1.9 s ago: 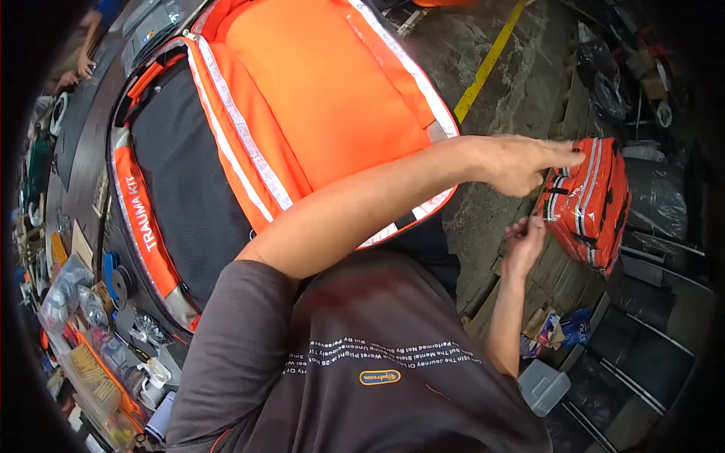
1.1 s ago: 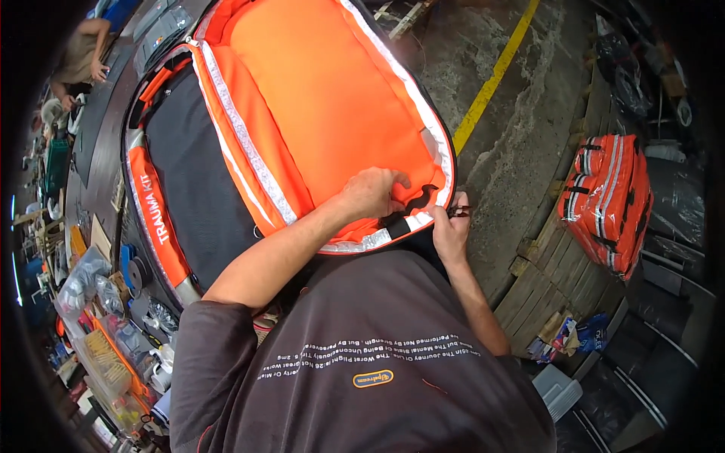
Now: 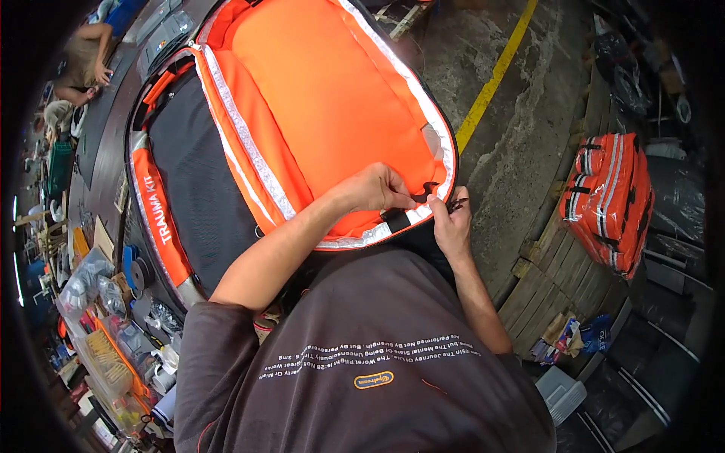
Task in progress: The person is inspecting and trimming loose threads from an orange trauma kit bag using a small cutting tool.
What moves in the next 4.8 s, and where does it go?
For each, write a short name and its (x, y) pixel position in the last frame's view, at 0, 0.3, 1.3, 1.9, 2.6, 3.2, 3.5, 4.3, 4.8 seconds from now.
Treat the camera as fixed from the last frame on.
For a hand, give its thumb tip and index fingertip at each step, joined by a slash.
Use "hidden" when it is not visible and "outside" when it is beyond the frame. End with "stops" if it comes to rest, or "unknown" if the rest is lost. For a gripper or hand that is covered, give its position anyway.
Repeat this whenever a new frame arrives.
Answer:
small thread snips: (457, 205) (455, 204) (441, 208) (441, 211) (433, 206) (439, 205) (451, 209) (423, 210) (429, 205)
left hand: (408, 203)/(405, 202) (409, 193)/(406, 195) (417, 206)/(413, 203) (412, 196)/(414, 199) (414, 191)/(413, 198) (409, 188)/(410, 194) (395, 191)/(395, 194) (402, 185)/(398, 190) (401, 187)/(398, 190)
right hand: (432, 193)/(440, 197) (433, 193)/(443, 197) (433, 205)/(447, 201) (431, 207)/(445, 205) (427, 205)/(441, 204) (427, 202)/(441, 198) (435, 202)/(446, 196) (413, 209)/(428, 206) (417, 207)/(429, 204)

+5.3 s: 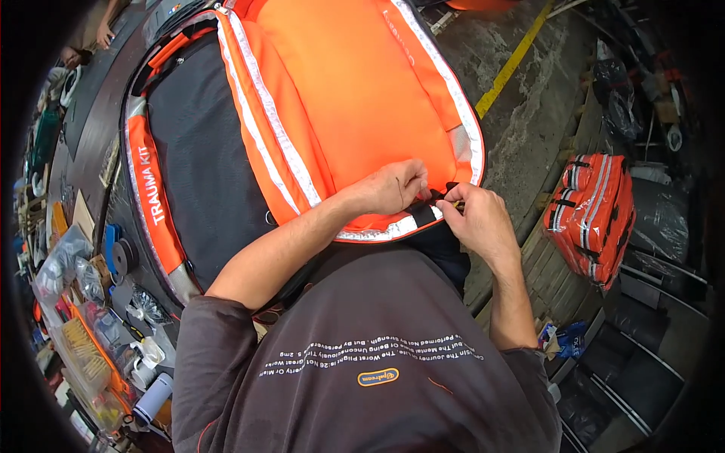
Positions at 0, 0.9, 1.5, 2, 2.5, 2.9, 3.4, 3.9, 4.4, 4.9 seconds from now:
orange trauma kit bag: (283, 136) (284, 137) (287, 135) (287, 138) (279, 111) (280, 111) (274, 115) (281, 121) (256, 146) (242, 134)
small thread snips: (452, 204) (483, 187) (469, 172) (465, 173) hidden hidden hidden (481, 180) hidden hidden
left hand: (420, 180)/(419, 183) (279, 299)/(276, 283) (385, 225)/(398, 203) (388, 232)/(397, 202) (412, 237)/(424, 205) (381, 297)/(385, 274) outside (147, 165)/(127, 173) (108, 208)/(115, 203) (128, 217)/(106, 220)
right hand: (442, 203)/(452, 200) (461, 181)/(471, 178) (438, 177)/(442, 159) (437, 177)/(435, 162) (445, 167)/(450, 165) (459, 156)/(474, 174) (462, 161)/(461, 160) (454, 171)/(466, 157) (501, 105)/(543, 127) (431, 66)/(451, 77)

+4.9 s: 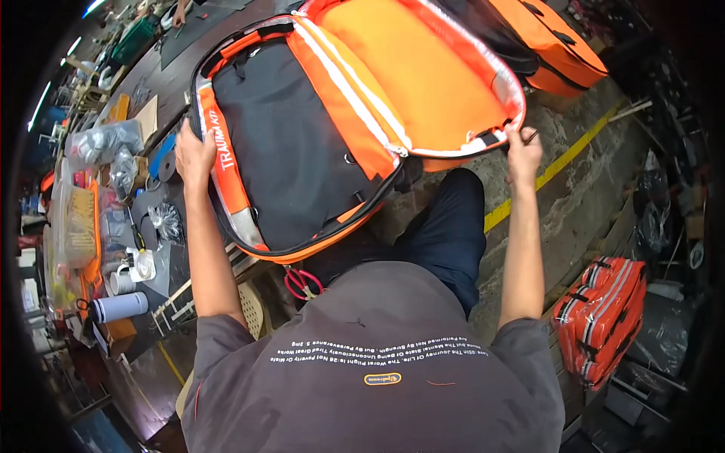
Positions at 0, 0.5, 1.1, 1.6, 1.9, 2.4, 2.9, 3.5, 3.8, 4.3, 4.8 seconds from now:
orange trauma kit bag: (346, 113) (354, 109) (354, 109) (357, 109) (358, 105) (276, 97) (290, 112) (303, 120) (323, 116) (309, 120) (296, 122)
small thread snips: hidden hidden (415, 207) (416, 200) (416, 195) (416, 187) (416, 180) (417, 171) (436, 175) (420, 169) (405, 163)
left hand: (206, 126)/(184, 117) (395, 195)/(383, 172) (386, 187)/(374, 184) (455, 170)/(455, 139) (487, 154)/(475, 142) (200, 117)/(225, 79) (242, 189)/(263, 159) (282, 217)/(311, 209) (329, 229)/(360, 233) (375, 142)/(382, 139) (368, 163)/(371, 154)
right hand: (507, 123)/(519, 136) (398, 203)/(400, 203) (391, 198)/(389, 200) (407, 201)/(407, 212) (421, 196)/(419, 211) (399, 184)/(393, 176) outside (393, 176)/(390, 165) (413, 168)/(408, 166) (456, 158)/(454, 166) (380, 173)/(383, 177)

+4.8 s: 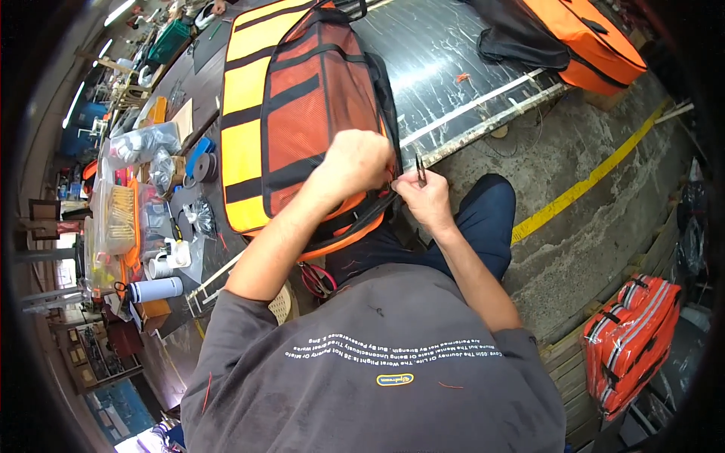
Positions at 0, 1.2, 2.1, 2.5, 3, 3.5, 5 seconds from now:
orange trauma kit bag: (308, 134) (311, 142) (304, 125) (304, 125) (312, 126) (304, 128) (356, 115)
small thread snips: (420, 171) (408, 186) (481, 206) (480, 205) (421, 219) (392, 213) hidden
left hand: (379, 172)/(383, 163) (386, 174)/(390, 171) (276, 94)/(269, 103) (213, 118)/(218, 126) (232, 177)/(232, 172) (255, 149)/(249, 124) (197, 68)/(222, 50)
right hand: (394, 181)/(398, 185) (405, 188)/(413, 183) (462, 201)/(479, 204) (458, 196)/(478, 210) (387, 217)/(414, 216) (360, 214)/(366, 180) (430, 219)/(467, 237)

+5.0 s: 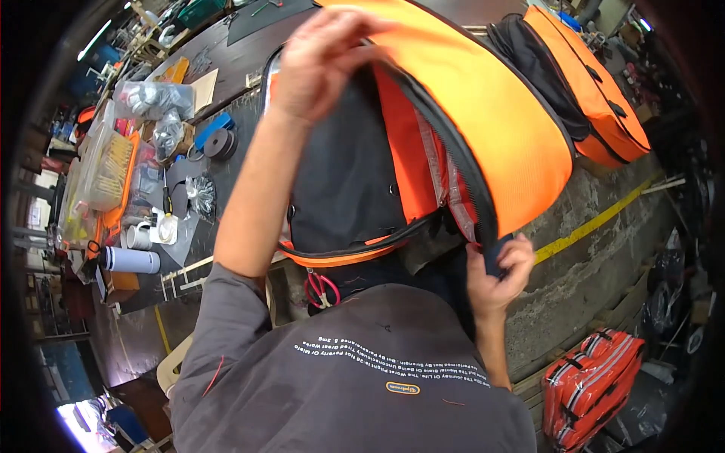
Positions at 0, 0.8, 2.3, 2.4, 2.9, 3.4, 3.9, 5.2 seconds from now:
orange trauma kit bag: (413, 136) (404, 128) (437, 96) (411, 93) (405, 116) (404, 132) stops
small thread snips: hidden (490, 258) hidden hidden (555, 234) (449, 164) (337, 148) (325, 154)
left hand: (318, 28)/(352, 24) (271, 134)/(252, 143) (404, 292)/(391, 287) (396, 276)/(364, 272) (282, 159)/(274, 160) (313, 165)/(297, 161) (303, 158)/(306, 157) (297, 143)/(302, 145)
right hand: (466, 246)/(498, 266) (464, 242)/(479, 260) (582, 1)/(606, 20) (586, 24)/(608, 41) (544, 210)/(546, 228) (422, 160)/(446, 149) (321, 161)/(327, 144) (314, 156)/(320, 148)

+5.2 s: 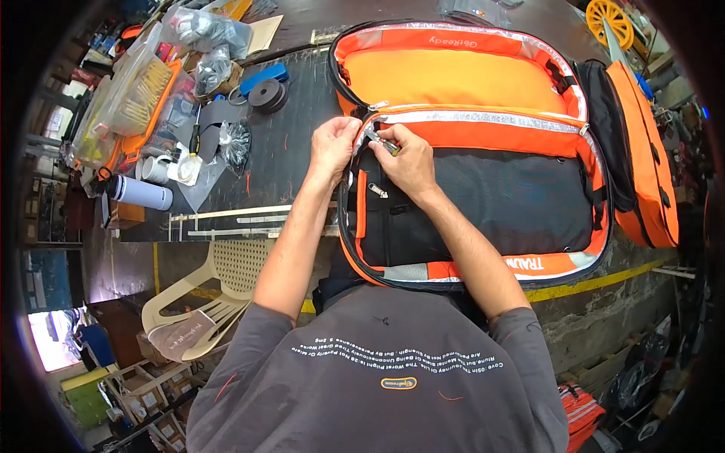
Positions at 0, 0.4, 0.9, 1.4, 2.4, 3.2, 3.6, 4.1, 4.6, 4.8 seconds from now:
small thread snips: (384, 143) (380, 140) (383, 168) (376, 179) (372, 185) (387, 174) (369, 190) (367, 191) (383, 175) (388, 176)
left hand: (355, 121)/(360, 124) (361, 120)/(364, 124) (339, 183)/(335, 175) (334, 174)/(336, 175) (296, 164)/(278, 160) (342, 189)/(340, 190) (344, 191)/(344, 190) (343, 191)/(345, 191) (341, 197)/(339, 177) (345, 202)/(346, 181)
right hand: (372, 142)/(380, 134) (370, 141)/(379, 134) (371, 170)/(382, 154) (367, 182)/(372, 168) (358, 189)/(363, 185) (375, 172)/(381, 167) (362, 194)/(371, 184) (361, 195)/(370, 187) (367, 179)/(373, 166) (369, 187)/(374, 170)

